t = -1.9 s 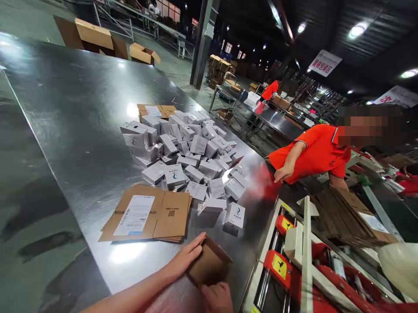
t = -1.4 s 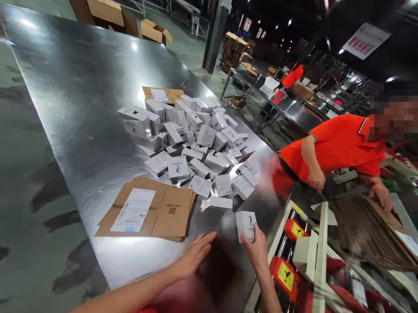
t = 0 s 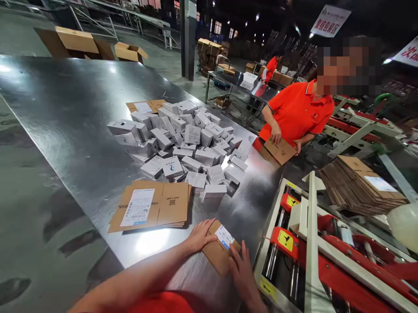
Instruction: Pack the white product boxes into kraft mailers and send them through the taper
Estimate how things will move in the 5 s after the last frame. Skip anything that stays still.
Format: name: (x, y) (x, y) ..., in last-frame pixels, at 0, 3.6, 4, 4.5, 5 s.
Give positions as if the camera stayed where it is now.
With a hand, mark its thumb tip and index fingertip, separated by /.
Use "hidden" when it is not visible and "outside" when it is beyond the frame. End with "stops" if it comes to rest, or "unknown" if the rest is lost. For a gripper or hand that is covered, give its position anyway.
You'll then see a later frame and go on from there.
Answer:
kraft mailer with label: (152, 205) (204, 253) (209, 244) (218, 244) (219, 250)
white product box: (214, 192) (214, 192) (219, 193) (215, 244) hidden
left hand: (215, 236)/(215, 219) (194, 229)/(200, 220) (201, 227)/(206, 219) (205, 222)/(210, 216) (211, 249)/(209, 236)
right hand: (229, 260)/(229, 246) (209, 281)/(205, 282) (226, 198)/(227, 191) (240, 251)/(245, 233) (227, 254)/(222, 241)

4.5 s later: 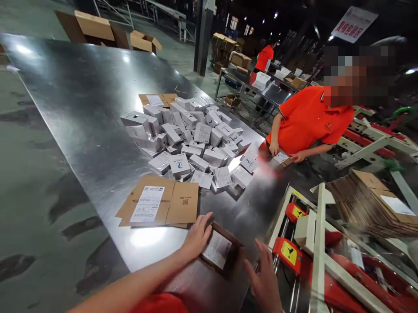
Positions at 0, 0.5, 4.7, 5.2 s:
kraft mailer with label: (160, 203) (160, 203) (235, 253) (224, 267)
left hand: (209, 226)/(213, 219) (213, 254)/(211, 240) (224, 255)/(227, 249) (218, 254)/(217, 229)
right hand: (242, 259)/(248, 241) (227, 260)/(223, 246) (234, 248)/(257, 240) (250, 261)/(242, 256)

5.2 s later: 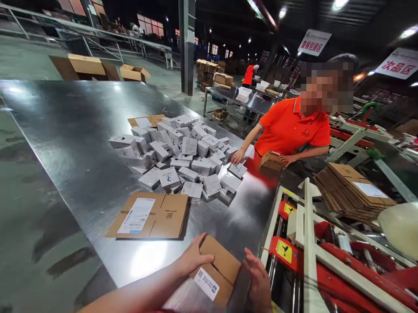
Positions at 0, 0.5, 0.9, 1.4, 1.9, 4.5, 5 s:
kraft mailer with label: (217, 271) (204, 257) (202, 261) (200, 268) (210, 272) (279, 220) hidden
white product box: (212, 184) (212, 184) (209, 185) (210, 268) (210, 271) hidden hidden
left hand: (211, 260)/(210, 236) (198, 229)/(206, 224) unknown
right hand: (244, 263)/(236, 260) (209, 276)/(206, 273) (207, 192)/(214, 185) (216, 292)/(216, 260) (216, 271)/(222, 250) unknown

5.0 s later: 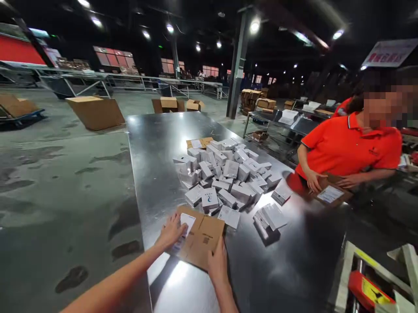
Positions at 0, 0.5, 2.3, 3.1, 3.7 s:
kraft mailer with label: (195, 237) (243, 275) (241, 312) outside (247, 310)
white product box: (229, 217) (229, 217) (229, 217) outside (248, 309)
left hand: (183, 222)/(182, 215) (218, 240)/(218, 251) (231, 281)/(239, 276) (242, 272)/(251, 276) (241, 309)/(241, 286)
right hand: (210, 246)/(220, 236) (283, 272)/(294, 266) unknown

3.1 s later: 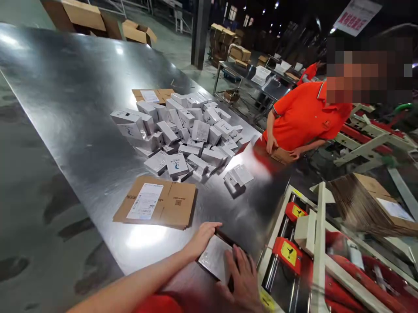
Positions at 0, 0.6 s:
kraft mailer with label: (214, 261) (220, 252)
white product box: (216, 258) (219, 249)
left hand: (214, 226)/(222, 227) (213, 251)/(213, 235)
right hand: (227, 282)/(231, 254) (232, 257)/(230, 243)

